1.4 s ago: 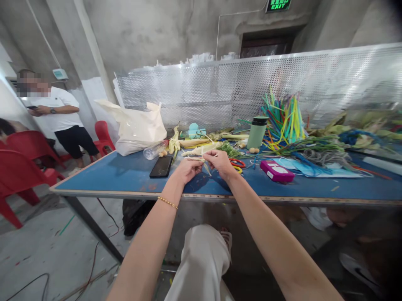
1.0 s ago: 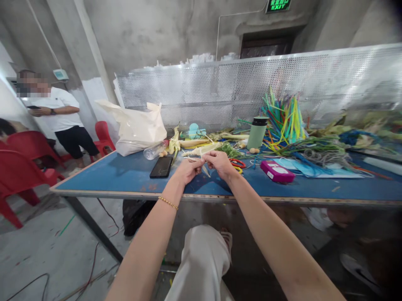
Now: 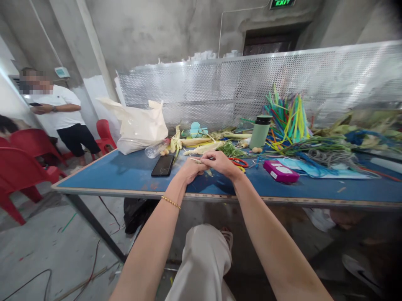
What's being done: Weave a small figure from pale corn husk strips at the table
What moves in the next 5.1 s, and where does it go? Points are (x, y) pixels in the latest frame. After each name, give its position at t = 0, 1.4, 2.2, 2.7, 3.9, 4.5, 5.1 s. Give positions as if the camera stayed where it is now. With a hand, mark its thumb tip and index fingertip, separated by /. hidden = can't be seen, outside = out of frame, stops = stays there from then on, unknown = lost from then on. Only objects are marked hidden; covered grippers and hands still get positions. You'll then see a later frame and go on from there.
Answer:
left hand: (214, 168)/(206, 167) (214, 164)/(208, 168) (210, 159)/(204, 161) (211, 161)/(206, 161) (205, 155)/(202, 158) stops
right hand: (202, 161)/(204, 166) (204, 153)/(205, 157) (204, 155)/(206, 158) (205, 153)/(208, 157) (201, 155)/(206, 164) (204, 159)/(206, 164) (204, 159)/(206, 163)

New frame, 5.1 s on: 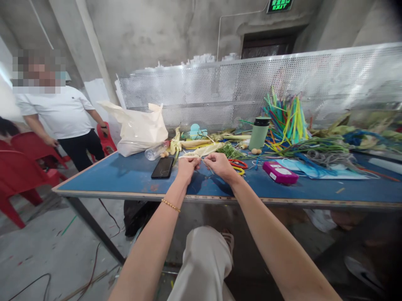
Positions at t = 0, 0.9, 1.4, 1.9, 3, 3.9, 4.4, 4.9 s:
left hand: (205, 158)/(201, 162) (208, 159)/(205, 163) (207, 159)/(204, 163) (211, 166)/(207, 170) (211, 165)/(207, 169) (211, 164)/(207, 166) (206, 159)/(202, 161) (206, 158)/(201, 161)

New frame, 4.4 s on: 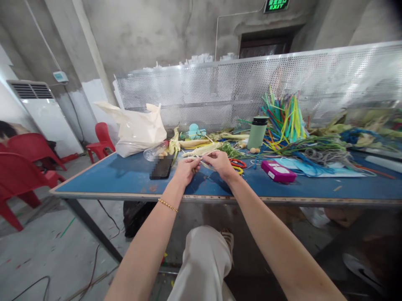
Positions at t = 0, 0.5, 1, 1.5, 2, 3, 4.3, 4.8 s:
right hand: (201, 157)/(204, 159) (203, 158)/(203, 160) (201, 157)/(203, 162) (200, 161)/(202, 165) (200, 162)/(201, 163) (201, 160)/(201, 160) (201, 157)/(201, 162) (222, 140)/(213, 142)

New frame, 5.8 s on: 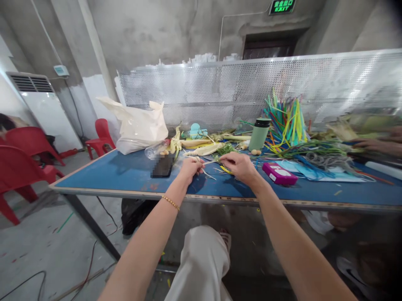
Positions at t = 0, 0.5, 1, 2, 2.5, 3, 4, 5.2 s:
green leafy sprig: (225, 166) (208, 167) (205, 165) (207, 164) (207, 166) stops
left hand: (203, 167)/(204, 163) (205, 161)/(202, 162) (208, 160)/(203, 162) (210, 165)/(207, 167) (209, 166)/(206, 167) (208, 166)/(206, 166) (211, 164)/(206, 167) (208, 161)/(202, 163)
right hand: (221, 160)/(218, 161) (205, 162)/(201, 164) (216, 156)/(209, 157) (207, 156)/(210, 159) (207, 160)/(211, 161) (208, 159)/(209, 160) (208, 159)/(209, 161) (205, 162)/(209, 165)

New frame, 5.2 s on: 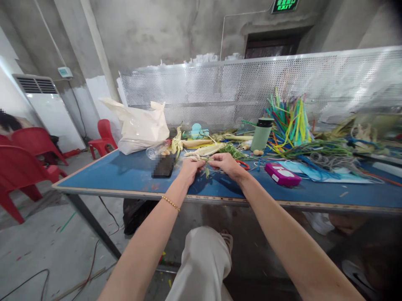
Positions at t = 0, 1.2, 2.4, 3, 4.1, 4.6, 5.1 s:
green leafy sprig: (207, 168) (205, 165) (212, 157) (212, 157) (218, 153) (224, 155) hidden
right hand: (207, 162)/(210, 166) (212, 156)/(212, 159) (214, 152)/(218, 154) (214, 152)/(218, 156) (221, 149)/(226, 148) (220, 146)/(226, 147) unknown

